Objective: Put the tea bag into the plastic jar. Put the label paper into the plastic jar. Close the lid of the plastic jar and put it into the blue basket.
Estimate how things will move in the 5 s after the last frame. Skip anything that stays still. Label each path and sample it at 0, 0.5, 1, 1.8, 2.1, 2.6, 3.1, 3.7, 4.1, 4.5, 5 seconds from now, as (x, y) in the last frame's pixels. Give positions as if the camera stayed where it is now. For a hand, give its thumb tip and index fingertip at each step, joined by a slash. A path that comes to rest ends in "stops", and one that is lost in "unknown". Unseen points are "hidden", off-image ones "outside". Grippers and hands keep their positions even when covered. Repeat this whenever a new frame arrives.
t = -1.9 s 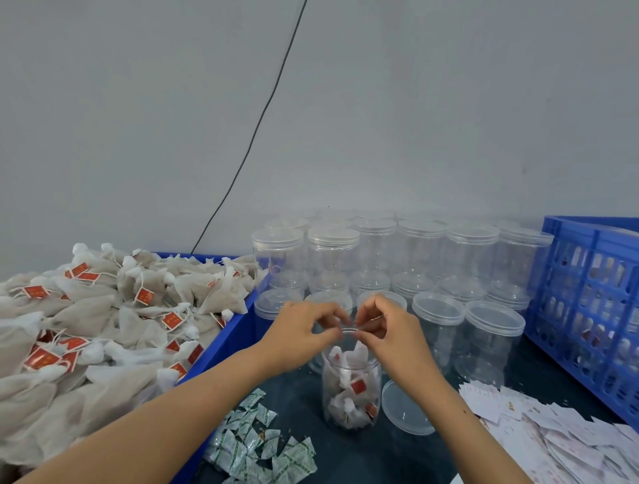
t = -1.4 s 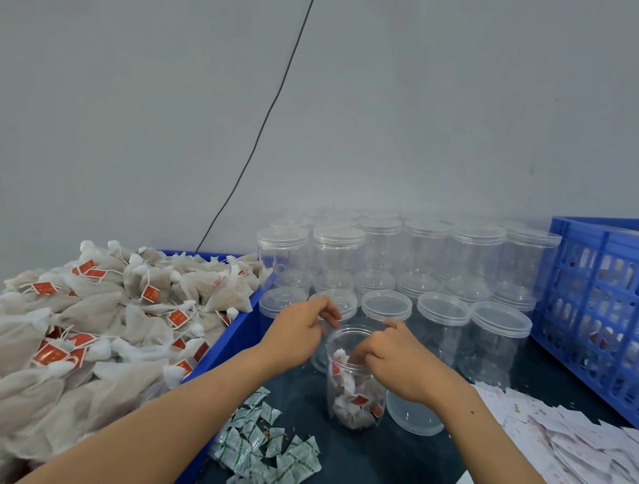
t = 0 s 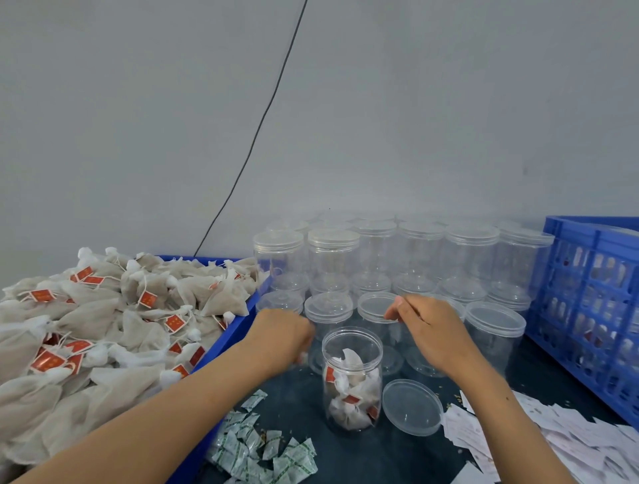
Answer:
clear plastic jar: (351, 380) (351, 380) (351, 380) (354, 380) (354, 380) (354, 380) (368, 378) (363, 387) (364, 379) (365, 377) (370, 371)
clear round jar lid: (411, 407) (411, 407) (411, 407) (411, 407) (411, 407) (411, 407) (411, 407) (411, 407) (411, 407) (416, 410) (425, 355)
small green-and-white sachet: (303, 357) (356, 355) hidden hidden hidden hidden (358, 368) hidden hidden hidden hidden
white label paper with red print: hidden hidden hidden (476, 432) (469, 432) (476, 414) (419, 327) (386, 360) (365, 381) (372, 391) (381, 376)
left hand: (302, 343)/(303, 335) (363, 349)/(356, 344) (367, 351)/(361, 322) (368, 391)/(342, 309) (368, 388)/(343, 311) (369, 388)/(343, 311) (383, 403)/(364, 331) (380, 403)/(371, 331) (374, 406)/(364, 334) (372, 410)/(366, 335) (383, 389)/(369, 320)
right hand: (397, 296)/(383, 317) (402, 312)/(394, 333) (464, 374)/(455, 377) (465, 428)/(469, 410) (472, 430)/(471, 412) (491, 414)/(472, 386) (425, 319)/(423, 324) (367, 361)/(348, 363) (391, 321)/(373, 335) (408, 429)/(410, 365) (418, 386)/(406, 302)

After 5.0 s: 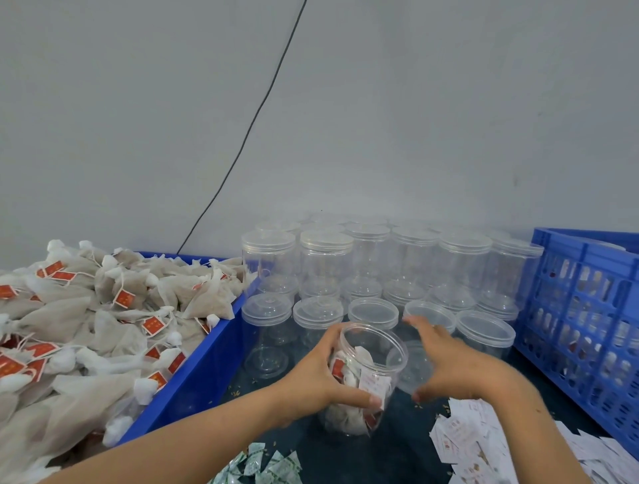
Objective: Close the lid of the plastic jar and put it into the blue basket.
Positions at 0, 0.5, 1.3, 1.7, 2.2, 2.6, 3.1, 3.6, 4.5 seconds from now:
clear plastic jar: (361, 381) (360, 375) (355, 331) (360, 353) (354, 332) (351, 326) (356, 334) (355, 335) (493, 311)
clear round jar lid: (417, 364) (380, 336) (396, 301) (393, 320) (394, 308) (399, 317) (399, 306) (399, 305) (524, 250)
small green-and-white sachet: hidden hidden hidden (338, 371) (344, 368) (348, 367) (354, 364) (351, 363) (496, 337)
white label paper with red print: (373, 386) (375, 380) (369, 363) (366, 354) (372, 352) (376, 350) (382, 347) (379, 351) hidden
left hand: (374, 401)/(361, 327) (377, 398)/(366, 322) (333, 307)/(360, 335) (337, 317)/(376, 386) (322, 306)/(362, 339) (325, 299)/(345, 317) (329, 307)/(366, 346) (325, 303)/(356, 336) (444, 308)/(467, 322)
right hand: (410, 396)/(399, 310) (350, 354)/(351, 295) (376, 297)/(383, 250) (378, 325)/(357, 286) (382, 284)/(370, 262) (401, 289)/(383, 257) (385, 293)/(372, 263) (393, 292)/(379, 278) (487, 262)/(485, 252)

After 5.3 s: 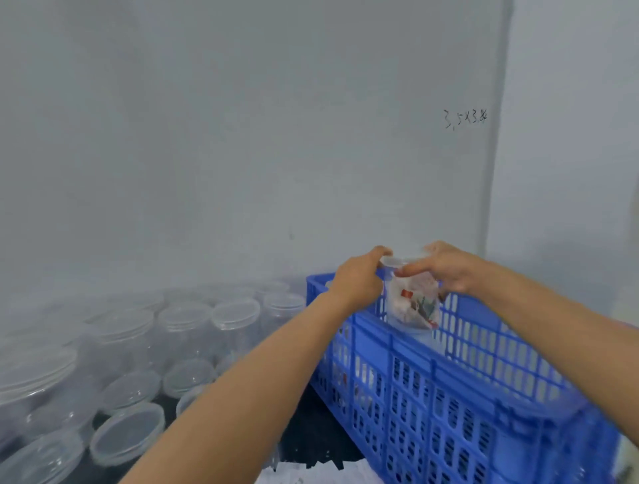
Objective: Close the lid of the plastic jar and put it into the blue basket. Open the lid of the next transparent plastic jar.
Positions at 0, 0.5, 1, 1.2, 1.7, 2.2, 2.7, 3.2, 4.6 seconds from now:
clear plastic jar: (257, 426) (257, 426) (257, 426) (257, 426) (257, 426) (256, 430) (238, 436) outside outside
clear round jar lid: (261, 399) (261, 399) (261, 399) (261, 399) (261, 399) (257, 393) (237, 386) outside outside
left hand: (367, 278)/(388, 256) (379, 319)/(378, 318) (395, 340)/(383, 339) (380, 299)/(389, 307) (269, 344)/(286, 330) (194, 441)/(211, 405) outside/(172, 409) outside outside
right hand: (393, 280)/(409, 264) (398, 356)/(391, 339) (397, 367)/(400, 380) (396, 314)/(386, 316) (300, 331)/(285, 329) (232, 420)/(271, 371) (206, 424)/(242, 346) outside/(14, 459) outside

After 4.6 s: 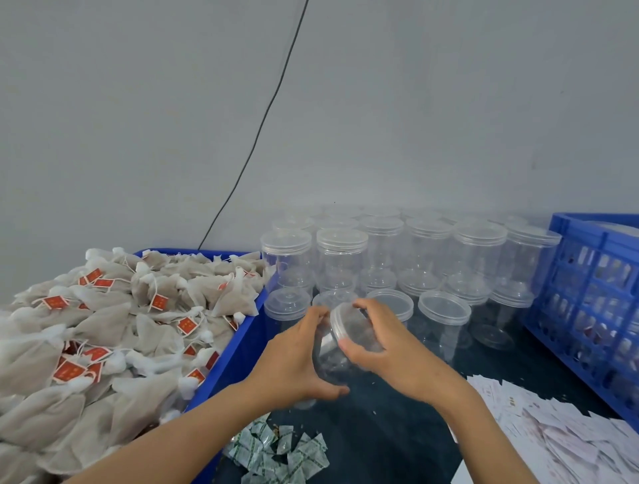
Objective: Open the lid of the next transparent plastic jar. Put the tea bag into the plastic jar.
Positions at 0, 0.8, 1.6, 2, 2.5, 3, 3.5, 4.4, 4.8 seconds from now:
clear plastic jar: (339, 347) (340, 358) (342, 369) (335, 357) (339, 391) (328, 391) stops
clear round jar lid: (354, 332) (357, 352) (357, 365) (400, 351) (390, 398) (384, 409) stops
tea bag with red tag: hidden hidden hidden hidden hidden hidden (132, 288) (305, 344) (305, 344)
tea bag with red tag: hidden hidden hidden hidden hidden hidden hidden (186, 293) (277, 300)
left hand: (353, 391)/(340, 314) (352, 397)/(346, 321) (351, 413)/(349, 333) (354, 379)/(330, 324) (348, 411)/(337, 349) (257, 325)/(279, 305) (157, 278)/(158, 275) (192, 289)/(187, 278) (279, 297)/(275, 292)
right hand: (338, 346)/(341, 305) (337, 351)/(347, 295) (357, 396)/(333, 323) (385, 378)/(392, 322) (399, 416)/(397, 373) (365, 343)/(367, 334) (315, 329)/(309, 336) (285, 342)/(276, 340) (299, 318)/(282, 317)

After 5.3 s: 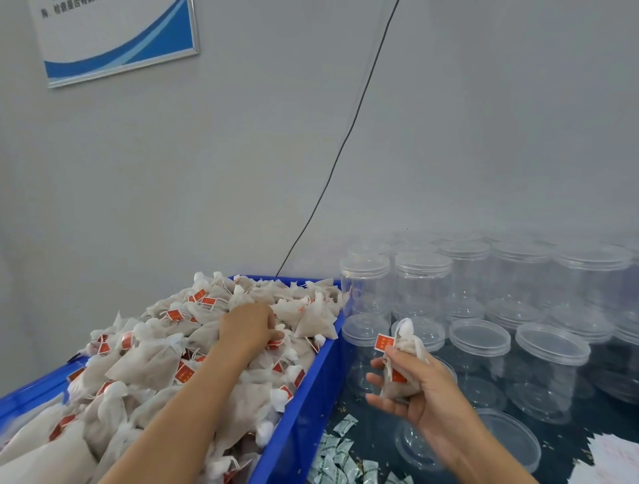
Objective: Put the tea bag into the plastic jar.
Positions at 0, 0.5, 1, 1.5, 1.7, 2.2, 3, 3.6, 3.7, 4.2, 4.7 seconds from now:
tea bag with red tag: (398, 381) (397, 372) (411, 378) (405, 384) (398, 389) (412, 381) (436, 366) (527, 345) (522, 347) (510, 350) (497, 353)
tea bag with red tag: (405, 346) (408, 341) (419, 352) (408, 356) (398, 362) (401, 363) (439, 340) (527, 320) (522, 320) (479, 348) (494, 329)
tea bag with red tag: (275, 332) (326, 315) (380, 359) (370, 375) (360, 381) (361, 387) (399, 361) (493, 344) (489, 346) (459, 382) (466, 354)
tea bag with red tag: hidden hidden (289, 318) (289, 319) (323, 314) (382, 342) (416, 323) (506, 307) (502, 308) (451, 327) (424, 373)
tea bag with red tag: hidden hidden hidden hidden hidden (253, 301) (254, 275) (417, 350) (421, 362) (435, 440) (435, 440)
left hand: (280, 327)/(272, 328) (329, 294)/(330, 298) (285, 323)/(285, 324) (296, 304)/(286, 313) (329, 300)/(321, 316) (256, 309)/(260, 307) (254, 262)/(253, 268) (410, 338)/(407, 336) (415, 351)/(412, 344) (423, 328)/(436, 318) (421, 351)/(420, 346)
right hand: (379, 352)/(377, 345) (386, 348)/(378, 330) (382, 363)/(391, 341) (369, 366)/(372, 350) (358, 370)/(362, 355) (359, 371)/(362, 359) (399, 349)/(404, 332) (480, 328)/(486, 305) (477, 329)/(482, 304) (438, 367)/(440, 351) (454, 340)/(463, 325)

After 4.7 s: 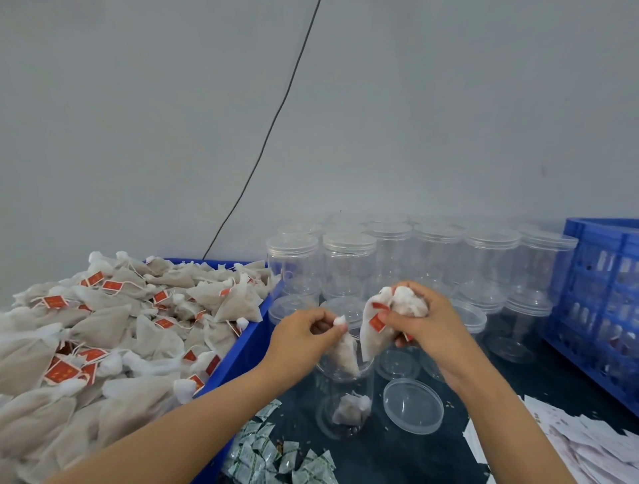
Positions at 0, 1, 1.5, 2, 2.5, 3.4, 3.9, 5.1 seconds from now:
tea bag with red tag: (409, 324) (402, 325) (394, 323) (371, 337) (338, 364) (338, 388) hidden hidden
tea bag with red tag: (408, 302) (411, 299) (411, 296) (375, 313) (387, 308) (333, 368) (335, 389) (338, 378)
tea bag with red tag: (376, 325) (340, 338) (338, 377) (331, 386) (331, 386) (331, 386) hidden hidden
tea bag with red tag: (343, 349) (340, 393) (340, 393) hidden hidden hidden hidden hidden
left hand: (344, 328)/(343, 323) (346, 319)/(341, 319) (342, 326)/(347, 343) (356, 318)/(353, 309) (346, 331)/(342, 333) (305, 314)/(323, 319) (305, 329)/(331, 330) (295, 364)/(286, 369)
right hand: (373, 314)/(381, 299) (383, 290)/(384, 289) (388, 285)/(389, 289) (365, 308)/(354, 306) (389, 298)/(372, 299) (359, 325)/(350, 322) (342, 357)/(345, 380) (418, 318)/(394, 322)

